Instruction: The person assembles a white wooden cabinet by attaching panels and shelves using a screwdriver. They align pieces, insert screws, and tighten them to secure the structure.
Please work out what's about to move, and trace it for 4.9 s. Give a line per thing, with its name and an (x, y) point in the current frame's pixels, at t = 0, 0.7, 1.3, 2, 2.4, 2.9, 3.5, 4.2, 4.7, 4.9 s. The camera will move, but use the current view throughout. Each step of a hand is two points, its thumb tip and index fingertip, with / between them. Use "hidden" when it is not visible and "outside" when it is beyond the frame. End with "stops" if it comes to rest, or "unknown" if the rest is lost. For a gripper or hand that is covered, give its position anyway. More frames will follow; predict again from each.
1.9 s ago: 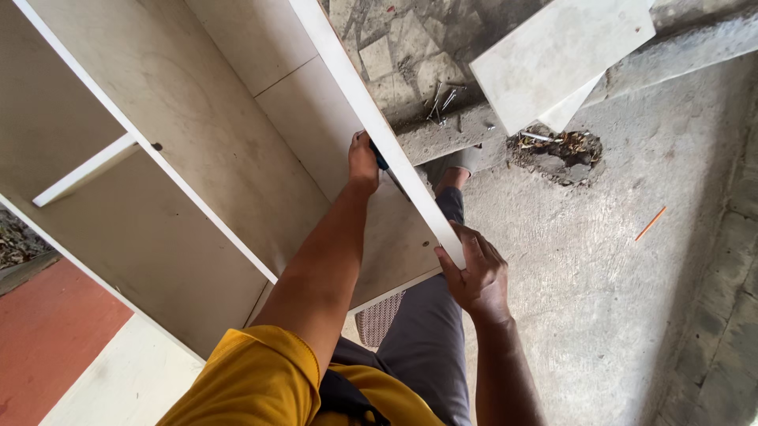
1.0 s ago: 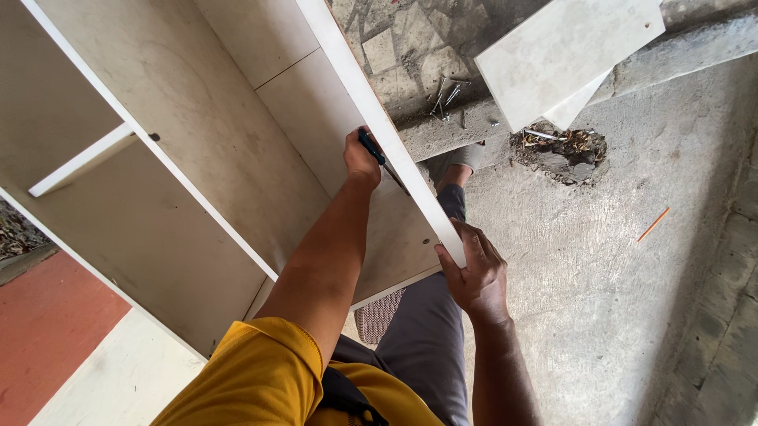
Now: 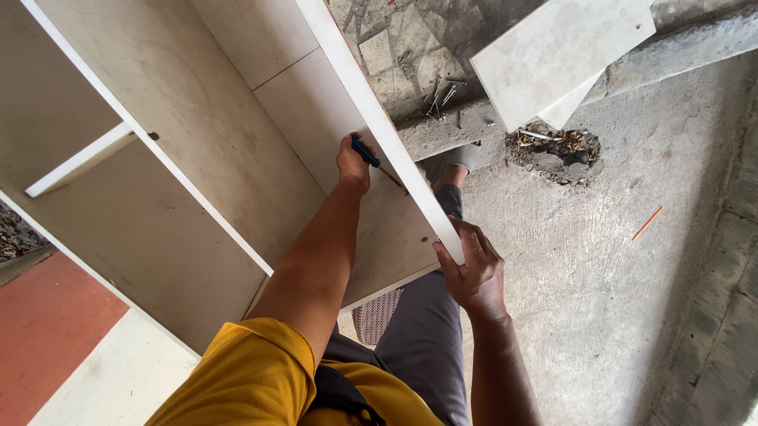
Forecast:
blue-handled screwdriver: (375, 163) (383, 163) (381, 167) (378, 169) (378, 165) (384, 163) (388, 154) (386, 160) (327, 126) (409, 194)
white wooden cabinet: (211, 148) (216, 133) (218, 147) (222, 146) (221, 144) (225, 144) (224, 143) (222, 147) (216, 142) (218, 136)
left hand: (345, 136)/(361, 137) (374, 141)/(370, 149) (368, 142)/(363, 151) (361, 140)/(359, 149) (361, 136)/(360, 146) (373, 134)/(368, 140) (377, 133)/(373, 128) (375, 136)/(364, 138) (346, 117)/(347, 115) (424, 217)/(414, 191)
right hand: (438, 240)/(451, 218) (444, 246)/(456, 221) (442, 246)/(454, 222) (442, 244)/(455, 220) (441, 241)/(454, 218) (443, 240)/(456, 216) (445, 239)/(457, 216) (449, 238)/(461, 215) (448, 236)/(462, 210) (450, 234)/(462, 205)

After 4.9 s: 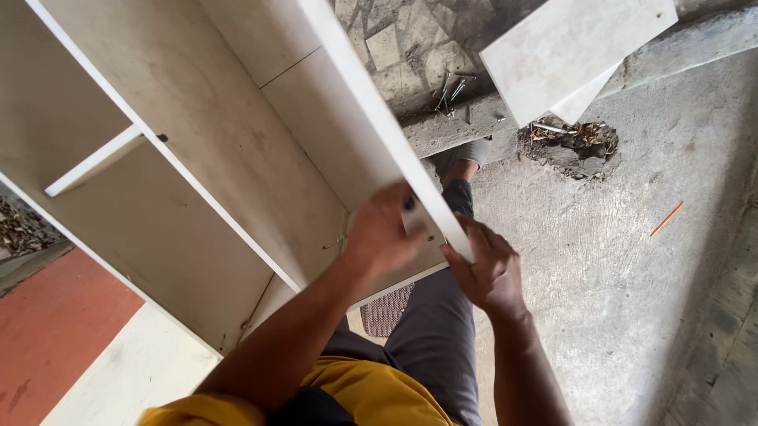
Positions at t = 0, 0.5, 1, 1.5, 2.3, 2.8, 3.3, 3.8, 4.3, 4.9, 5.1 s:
blue-handled screwdriver: (406, 205) (349, 272) (355, 273) (353, 273) (299, 378) (170, 371) (202, 357) (212, 350) (203, 390) outside outside
white wooden cabinet: (221, 148) (220, 153) (241, 144) (245, 157) (174, 174) (127, 209) (147, 244) (167, 256) (187, 320) (243, 355) (243, 355)
white panel with worn edge: (338, 266) (352, 264) (357, 261) (358, 267) (268, 322) (275, 317) (269, 315) (280, 310) (272, 346) (303, 381) (303, 381)
left hand: (420, 227)/(412, 202) (420, 285)/(424, 256) (421, 286)/(427, 262) (420, 289)/(423, 260) (330, 374)/(318, 341) (247, 358)/(254, 320) (285, 348)/(253, 308) (296, 337)/(268, 294) (301, 370)/(251, 341) outside outside
right hand: (445, 245)/(457, 216) (448, 243)/(459, 216) (500, 220)/(510, 201) (491, 225)/(499, 212) (454, 213)/(476, 206) (481, 184)/(505, 165) (469, 214)/(497, 197) (468, 223)/(489, 204) (479, 243)/(501, 215) (548, 284)/(558, 276) (485, 231)/(491, 216)

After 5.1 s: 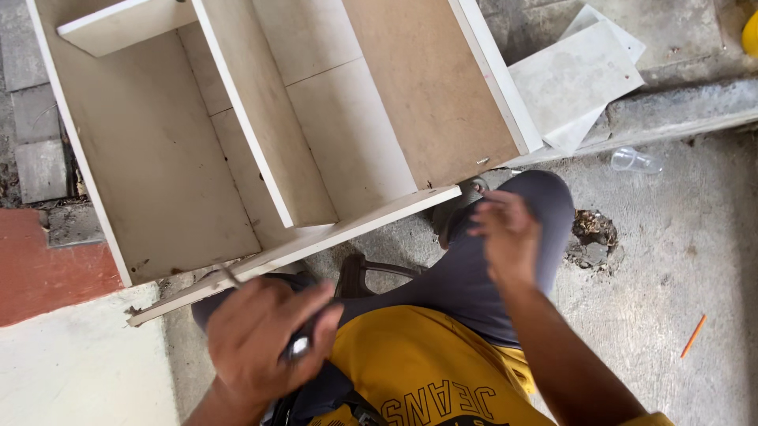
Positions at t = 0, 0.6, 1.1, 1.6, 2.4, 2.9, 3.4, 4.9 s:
blue-handled screwdriver: (290, 343) (235, 248) (235, 251) (231, 257) (232, 260) (220, 262) (224, 288) (442, 214)
white wooden cabinet: (278, 106) (276, 123) (274, 124) (276, 124) (274, 123) (290, 137) stops
white panel with worn edge: (302, 246) (305, 241) (304, 246) (303, 248) (302, 250) (323, 235) (288, 246) (258, 241)
left hand: (342, 303)/(321, 274) (327, 245)/(311, 231) (325, 249)/(305, 240) (323, 251)/(299, 245) (321, 254)/(299, 245) (314, 260)/(294, 230) (312, 302)/(300, 288) (312, 284)/(278, 243)
right hand: (487, 212)/(491, 199) (425, 200)/(433, 206) (432, 199)/(438, 202) (422, 204)/(425, 194) (422, 207)/(416, 204) (468, 176)/(439, 194) (462, 204)/(455, 236) (448, 230)/(432, 218)

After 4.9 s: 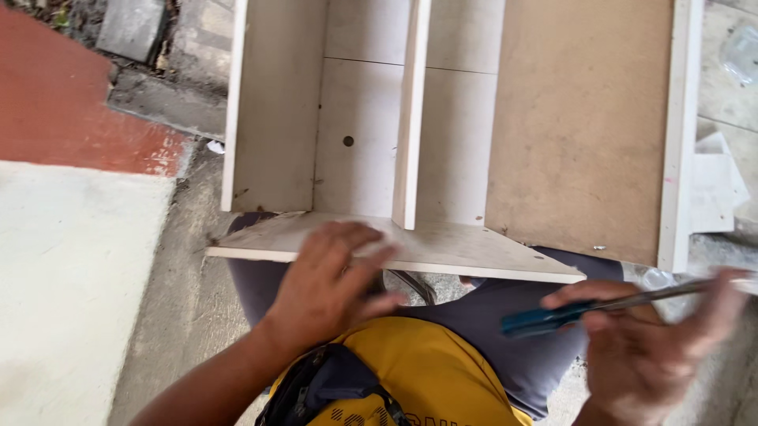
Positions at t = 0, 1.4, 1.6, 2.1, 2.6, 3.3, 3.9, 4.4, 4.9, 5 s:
blue-handled screwdriver: (592, 308) (450, 213) (449, 218) (451, 206) (439, 202) (422, 195) (467, 178) outside (676, 245) (683, 248)
white wooden cabinet: (432, 106) (432, 106) (432, 106) (432, 106) (432, 106) (432, 106) (432, 106) (432, 106) (447, 89) (450, 87)
left hand: (408, 303)/(395, 244) (389, 293)/(396, 268) (392, 292)/(399, 268) (387, 296)/(396, 265) (387, 287)/(396, 264) (386, 284)/(396, 264) (392, 285)/(398, 256) (413, 281)/(407, 259) (429, 272)/(433, 234) (431, 274)/(434, 232)
right hand: (586, 325)/(582, 307) (450, 219)/(445, 216) (450, 227)/(443, 225) (449, 212)/(445, 211) (442, 213)/(437, 210) (429, 204)/(424, 203) (476, 168)/(476, 183) (711, 208)/(736, 201) (636, 248)/(667, 206) (639, 248)/(666, 204)

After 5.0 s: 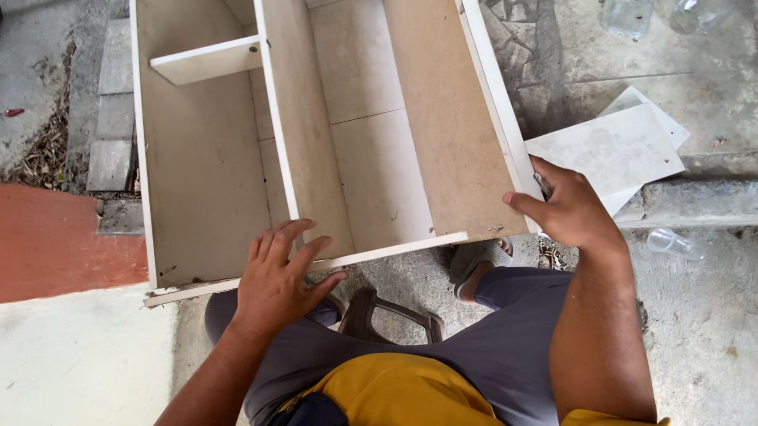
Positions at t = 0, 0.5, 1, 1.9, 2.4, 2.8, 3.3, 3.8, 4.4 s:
blue-handled screwdriver: (542, 185) (547, 181) (547, 191) (546, 194) (535, 203) (537, 206) (564, 187) (556, 180) (586, 186)
white wooden cabinet: (320, 133) (319, 132) (321, 134) (311, 135) (303, 135) (304, 135) (316, 135) (312, 118) (352, 128)
white panel with worn edge: (314, 266) (308, 271) (310, 258) (307, 265) (306, 269) (304, 268) (316, 259) (305, 260) (343, 265)
left hand: (342, 276)/(325, 238) (368, 267)/(357, 227) (370, 255)/(354, 226) (362, 260)/(348, 247) (356, 268)/(343, 250) (360, 261)/(344, 242) (358, 262)/(347, 237) (200, 299)/(120, 265) (170, 296)/(197, 261)
right hand: (506, 197)/(518, 157) (509, 191)/(519, 159) (513, 203)/(528, 160) (518, 194)/(542, 143) (511, 198)/(533, 147) (504, 208)/(533, 156) (534, 183)/(532, 154) (519, 183)/(532, 149) (542, 170)/(568, 159)

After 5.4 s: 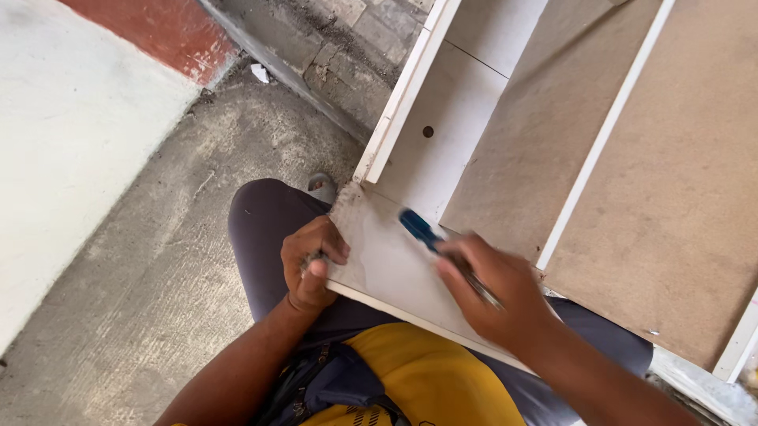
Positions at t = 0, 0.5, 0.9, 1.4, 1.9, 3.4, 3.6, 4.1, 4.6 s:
blue-handled screwdriver: (443, 251) (407, 189) (408, 191) (410, 194) (400, 191) (535, 256) (526, 259) (505, 267) (514, 299)
white panel with worn edge: (420, 278) (427, 278) (417, 272) (417, 275) (421, 273) (447, 285) (453, 289) (445, 294) (435, 289)
left hand: (321, 266)/(341, 264) (330, 265)/(347, 267) (325, 269)/(343, 270) (317, 267)/(338, 269) (326, 264)/(342, 270) (318, 271)/(336, 274) (325, 278)/(341, 280) (297, 305)/(320, 303) (301, 301)/(320, 293)
right hand: (449, 275)/(450, 260) (402, 184)/(406, 185) (397, 192)/(400, 191) (401, 184)/(397, 184) (397, 186)/(400, 196) (517, 248)/(514, 244) (497, 228)/(499, 217) (492, 264)/(493, 260) (512, 370)/(508, 329)

